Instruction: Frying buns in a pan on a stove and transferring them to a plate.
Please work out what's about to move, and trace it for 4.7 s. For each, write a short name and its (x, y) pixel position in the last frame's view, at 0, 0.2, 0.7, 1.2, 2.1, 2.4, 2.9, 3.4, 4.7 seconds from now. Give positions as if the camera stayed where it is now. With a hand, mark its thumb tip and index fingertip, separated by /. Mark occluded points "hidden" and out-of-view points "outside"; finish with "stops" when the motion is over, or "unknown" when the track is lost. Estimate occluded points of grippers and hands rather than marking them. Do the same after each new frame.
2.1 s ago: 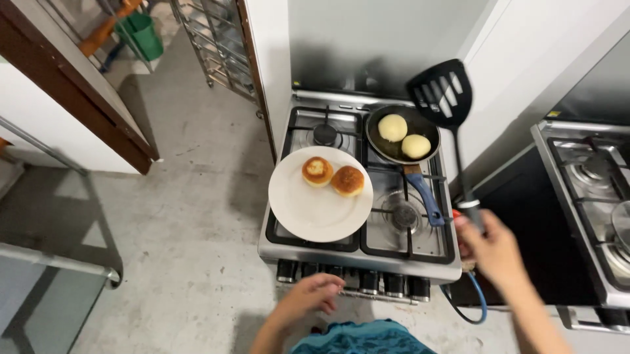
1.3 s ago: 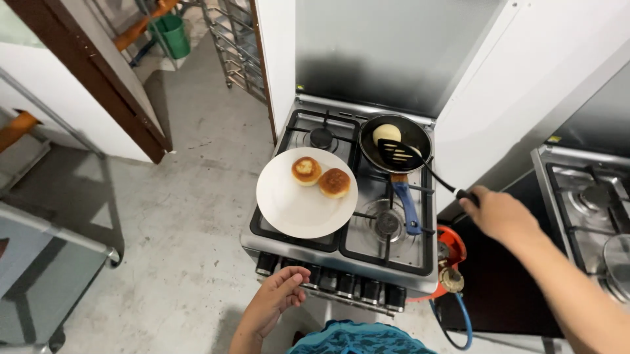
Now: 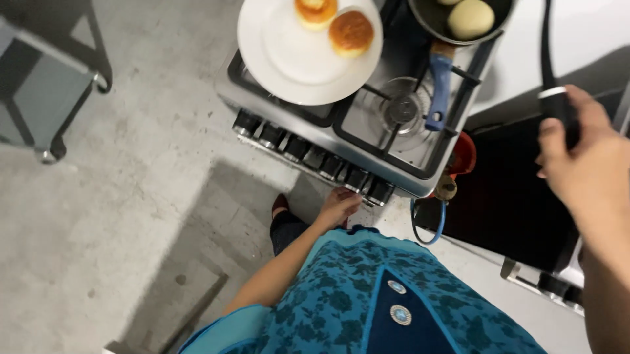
black slotted spatula: (547, 49) (554, 40) (522, 18) (480, 49) outside outside (561, 13) outside (543, 9)
smaller round bun: (471, 19) (471, 19) (471, 19) (477, 13) outside outside outside outside outside
left hand: (357, 198)/(353, 191) (363, 190)/(354, 186) (346, 178)/(360, 188) (341, 209)/(333, 211) (313, 169)/(311, 176) (307, 161)/(307, 169) (302, 140)/(306, 150) (298, 133)/(303, 142) (295, 133)/(299, 144)
right hand: (544, 123)/(564, 93) (558, 113)/(574, 87) (549, 103)/(568, 69) (492, 116)/(506, 89) (538, 81)/(572, 51) (527, 83)/(558, 59) (553, 70)/(568, 64) (571, 69)/(599, 32) (543, 68)/(558, 50)

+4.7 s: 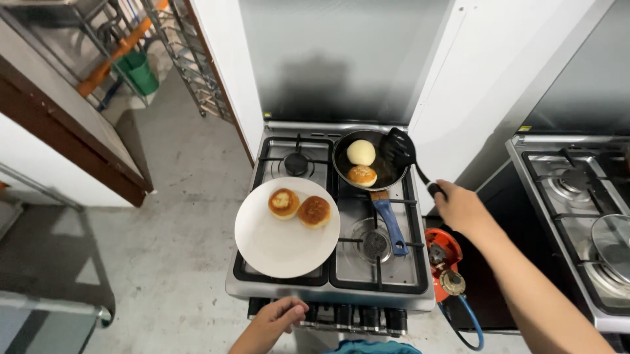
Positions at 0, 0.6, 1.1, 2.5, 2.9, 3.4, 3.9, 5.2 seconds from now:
black slotted spatula: (414, 164) (396, 160) (394, 161) (381, 161) (402, 151) (411, 180) (412, 167) (401, 163)
larger round bun: (361, 152) (350, 152) (349, 156) (361, 146) (366, 152) (369, 156) (369, 156) (357, 152)
left hand: (298, 305)/(305, 311) (292, 308)/(298, 312) (292, 309)/(299, 316) (289, 311)/(296, 317) (290, 314)/(297, 318) (290, 312)/(297, 318) (290, 311)/(298, 317) (272, 307)/(280, 314)
right hand: (437, 193)/(439, 179) (420, 193)/(418, 181) (418, 195)/(419, 181) (414, 201)/(404, 182) (435, 200)/(427, 179) (451, 227)/(444, 203) (452, 220)/(442, 196) (439, 212)/(428, 189)

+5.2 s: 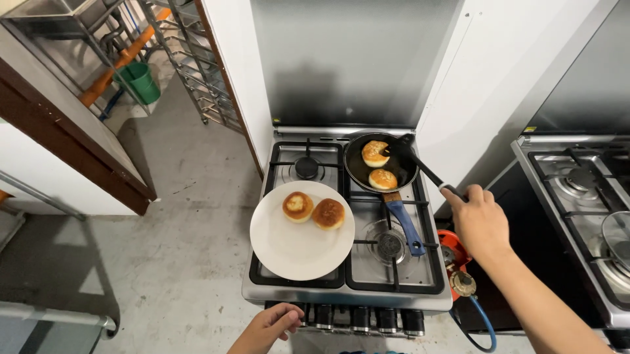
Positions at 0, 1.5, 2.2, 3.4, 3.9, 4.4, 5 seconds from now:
black slotted spatula: (418, 163) (441, 155) (437, 171) (437, 180) (423, 178) (438, 163) (428, 149)
smaller round bun: (383, 179) (383, 179) (369, 171) stops
larger round bun: (375, 153) (392, 156) (403, 157) (394, 160) (390, 160) (389, 161) (382, 152)
left hand: (292, 309)/(300, 317) (321, 312)/(326, 316) (361, 317)/(366, 320) (389, 320)/(392, 326) (405, 299)/(406, 300) (413, 235)/(418, 240) (410, 223)/(419, 229)
right hand: (459, 211)/(446, 189) (505, 190)/(479, 172) (498, 204)/(472, 188) (483, 203)/(469, 185) (465, 204)/(455, 188) (488, 200)/(479, 179) (473, 179)/(464, 161)

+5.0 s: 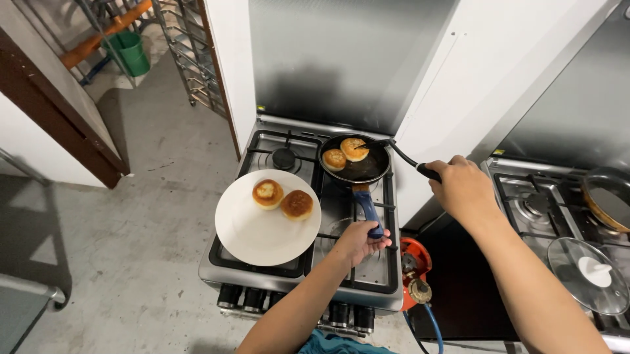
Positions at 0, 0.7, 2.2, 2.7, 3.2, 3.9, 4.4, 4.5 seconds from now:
black slotted spatula: (398, 150) (385, 166) (411, 157) (397, 158) (411, 154) (378, 157) (393, 157) (393, 162)
small frying pan with blue handle: (355, 161) (355, 161) (364, 172) (368, 169) (368, 169) (365, 170) stops
smaller round bun: (335, 159) (335, 159) (335, 159) (335, 159) (335, 159) (335, 159) (348, 165) (348, 164)
larger round bun: (354, 148) (356, 148) (373, 163) (378, 161) stops
left hand: (374, 222)/(382, 229) (371, 224)/(380, 230) (363, 240)/(362, 246) (364, 232)/(363, 238) stops
right hand: (434, 184)/(429, 167) (419, 196)/(411, 179) (446, 196)/(444, 180) (422, 186)/(420, 171) (440, 190)/(438, 175) (406, 189)/(404, 175) (432, 197)/(424, 178) (430, 199)/(423, 181)

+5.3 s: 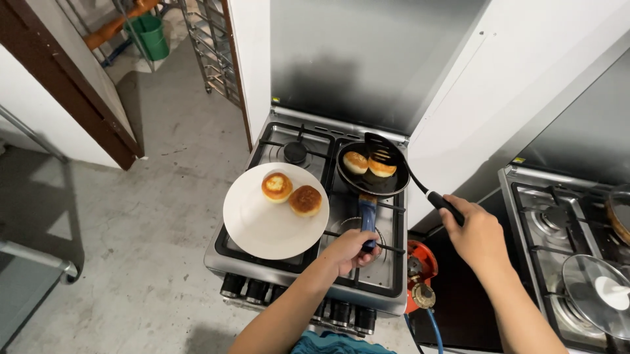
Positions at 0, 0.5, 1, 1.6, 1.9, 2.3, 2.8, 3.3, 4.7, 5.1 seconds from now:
black slotted spatula: (407, 169) (391, 165) (391, 156) (388, 160) (395, 175) (397, 168) (383, 156) (391, 157) (432, 160) (412, 167)
larger round bun: (382, 165) (384, 164) (380, 163) (383, 163) (385, 162) (394, 168) stops
right hand: (443, 212)/(446, 196) (410, 198)/(411, 187) (422, 199)/(423, 185) (414, 195)/(414, 182) (421, 205)/(422, 194) (428, 206)/(429, 193) (404, 190)/(406, 178) (413, 202)/(413, 186) (463, 197)/(464, 181) (444, 199)/(444, 184)

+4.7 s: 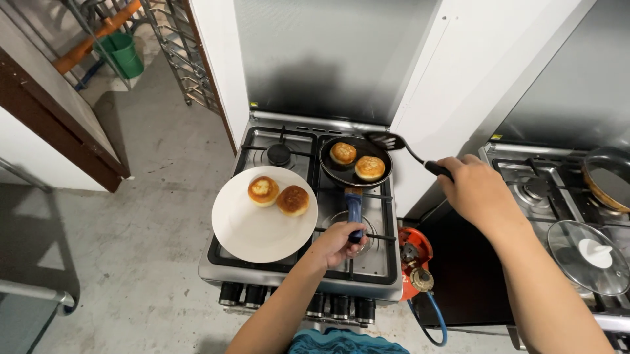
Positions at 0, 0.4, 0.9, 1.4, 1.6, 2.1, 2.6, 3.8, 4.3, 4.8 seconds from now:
black slotted spatula: (408, 148) (389, 158) (390, 145) (395, 158) (403, 155) (386, 180) (398, 152) (395, 162) (395, 166) (398, 146)
smaller round bun: (343, 152) (343, 152) (343, 152) (343, 152) (343, 152) (343, 152) (343, 152) (343, 152) (329, 162) (335, 158)
larger round bun: (370, 168) (370, 163) (367, 159) (368, 161) (365, 166) (366, 163) (369, 154) (361, 151) (351, 153) (358, 155)
right hand: (441, 180)/(440, 165) (423, 184)/(421, 170) (422, 177)/(422, 162) (421, 189)/(420, 174) (433, 186)/(432, 173) (420, 215)/(419, 199) (432, 193)/(434, 178) (419, 187)/(422, 179) (428, 184)/(429, 180) (425, 181)/(428, 168)

